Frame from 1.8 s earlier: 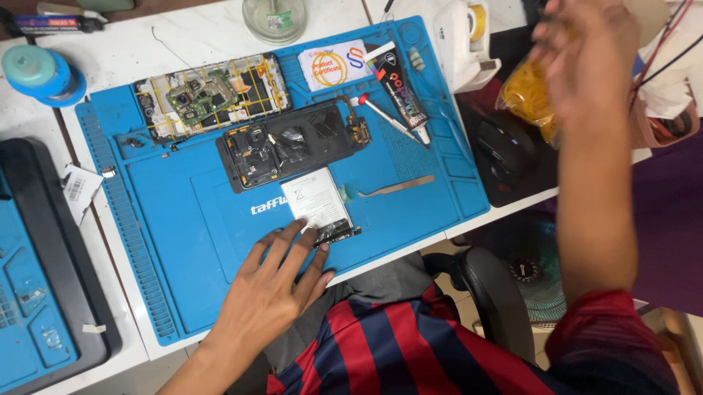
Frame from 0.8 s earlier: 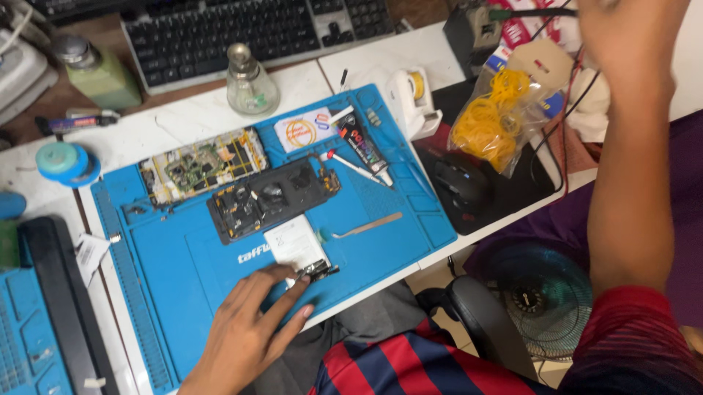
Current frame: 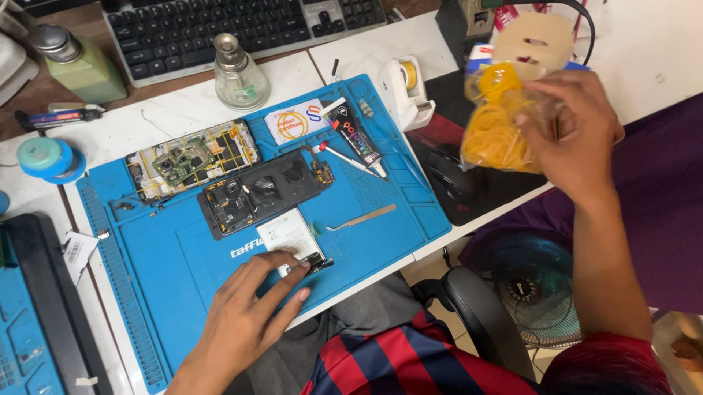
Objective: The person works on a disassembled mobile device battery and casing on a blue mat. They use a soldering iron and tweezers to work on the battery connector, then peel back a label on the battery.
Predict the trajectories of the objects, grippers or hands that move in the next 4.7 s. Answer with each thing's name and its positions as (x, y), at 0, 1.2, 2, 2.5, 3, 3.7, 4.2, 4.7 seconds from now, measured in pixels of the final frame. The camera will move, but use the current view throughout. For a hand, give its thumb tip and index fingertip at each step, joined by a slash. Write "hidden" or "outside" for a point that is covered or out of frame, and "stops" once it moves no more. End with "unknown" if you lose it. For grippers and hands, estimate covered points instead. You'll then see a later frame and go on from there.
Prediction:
plastic bag of yellow rubber bands: (514, 104) (314, 154) (291, 137) (341, 162) (332, 159) (644, 255) outside hidden
single yellow rubber band: hidden (417, 162) (426, 142) (338, 161) hidden hidden hidden hidden
left hand: (305, 293)/(305, 266) (311, 142)/(298, 130) (211, 75)/(246, 109) (303, 117)/(314, 169) (291, 121)/(326, 132) (380, 347)/(380, 294) (357, 327)/(362, 308) (380, 324)/(388, 305)
right hand: (526, 121)/(533, 92) (310, 162)/(302, 121) (428, 155)/(429, 150) (343, 154)/(349, 138) (351, 199)/(401, 102) (638, 243)/outside outside unknown

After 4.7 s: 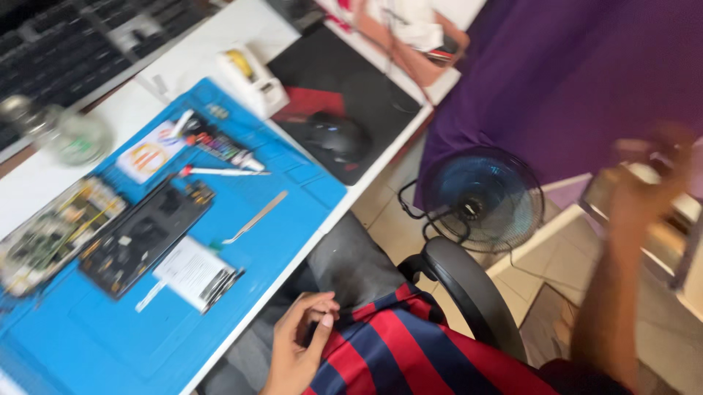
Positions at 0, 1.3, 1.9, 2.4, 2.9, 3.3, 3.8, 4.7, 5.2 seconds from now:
green-handled soldering iron: outside outside outside outside outside outside outside (285, 130) (275, 202)
black computer mouse: (334, 137) (340, 142) (353, 139) stops
left hand: (331, 316)/(332, 296) (214, 322)/(135, 308) (220, 317)/(132, 307) (230, 305)/(141, 300) (198, 295)/(148, 281) (230, 302)/(155, 299) (240, 323)/(147, 308) outside outside

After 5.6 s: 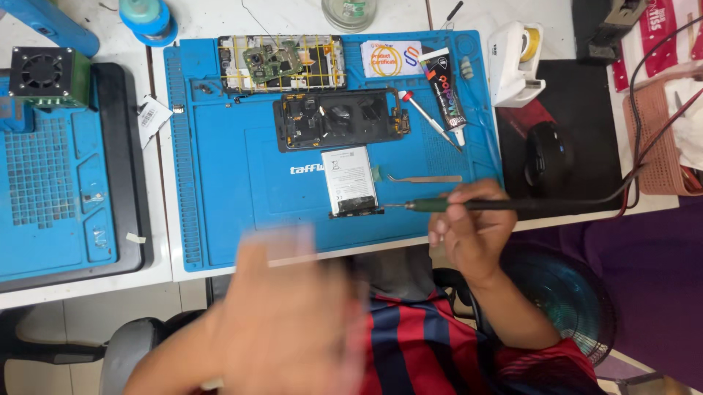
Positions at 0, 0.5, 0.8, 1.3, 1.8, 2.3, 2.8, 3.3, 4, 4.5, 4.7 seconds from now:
green-handled soldering iron: (442, 205) (431, 204) (431, 208) (436, 209) (442, 208) (438, 208) (445, 208) (438, 205) (432, 187) stops
flux syringe: outside outside outside outside outside outside outside outside (193, 12) outside (298, 122)
left hand: (361, 283)/(354, 218) (334, 224)/(337, 159) (337, 224)/(338, 158) (255, 62)/(247, 35) outside (171, 222)/(154, 249) (334, 227)/(318, 227) (322, 194)/(316, 191) (181, 7)/outside outside (286, 141)/(286, 114)
right hand: (458, 207)/(455, 199) (429, 210)/(433, 198) (431, 215)/(435, 203) (436, 216)/(438, 205) (455, 212)/(443, 199) (453, 200)/(439, 192) (455, 202)/(441, 192) (443, 198)/(434, 188) (437, 187)/(430, 179) (441, 187)/(432, 180) (443, 184)/(434, 176)

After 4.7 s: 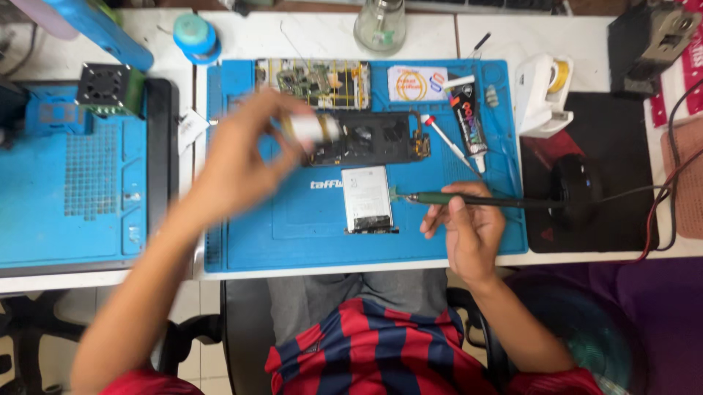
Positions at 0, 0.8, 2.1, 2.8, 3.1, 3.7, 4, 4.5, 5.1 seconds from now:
green-handled soldering iron: (445, 199) (443, 211) stops
flux syringe: (312, 128) (364, 233) (365, 238) (363, 238) (362, 237) (364, 239) (354, 236) (346, 236) (345, 238)
left hand: (298, 146)/(300, 120) (357, 238)/(364, 219) (348, 245)/(364, 224) (347, 244)/(362, 224) (346, 242)/(360, 224) (349, 245)/(363, 225) (343, 240)/(352, 223) (338, 239)/(343, 223) (335, 240)/(342, 225)
right hand: (455, 200)/(446, 191) (455, 211)/(447, 204) (461, 212)/(452, 206) stops

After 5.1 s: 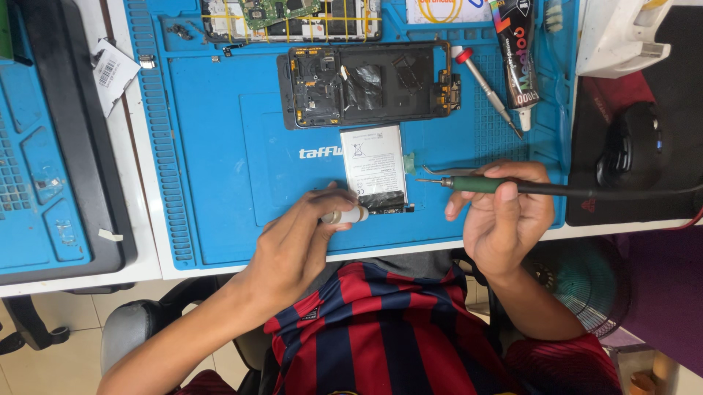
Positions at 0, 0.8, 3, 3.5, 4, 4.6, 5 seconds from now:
green-handled soldering iron: (483, 185) (483, 186) (442, 247) (440, 245) (438, 246) (434, 248) (433, 249)
right hand: (509, 184)/(494, 174) (510, 185)/(496, 175) (433, 246)/(450, 232) (432, 247)/(449, 233) (431, 249)/(447, 236) (430, 248)/(443, 238) (429, 251)/(441, 241)

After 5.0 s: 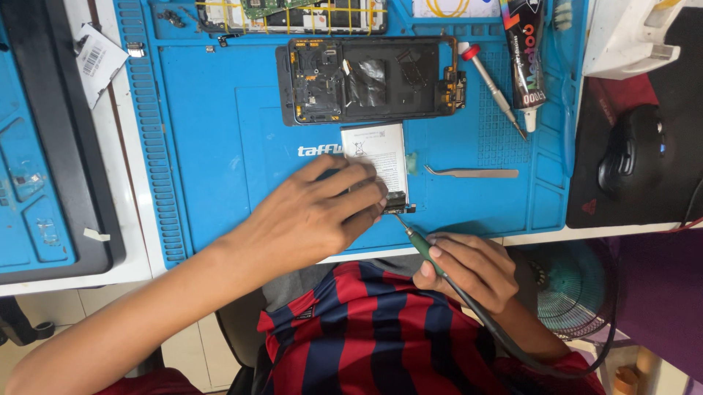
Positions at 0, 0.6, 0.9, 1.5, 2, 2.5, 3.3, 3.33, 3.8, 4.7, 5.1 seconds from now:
curved metal tweezers: (473, 172) (473, 172) (473, 172) (473, 172) (470, 158) (341, 133) (373, 208) stops
left hand: (366, 222)/(370, 207) (365, 232)/(352, 219) (370, 229)/(374, 206) (406, 191)/(419, 174) (462, 170)/(463, 147) (345, 166)/(338, 116) (343, 224)/(364, 211) stops

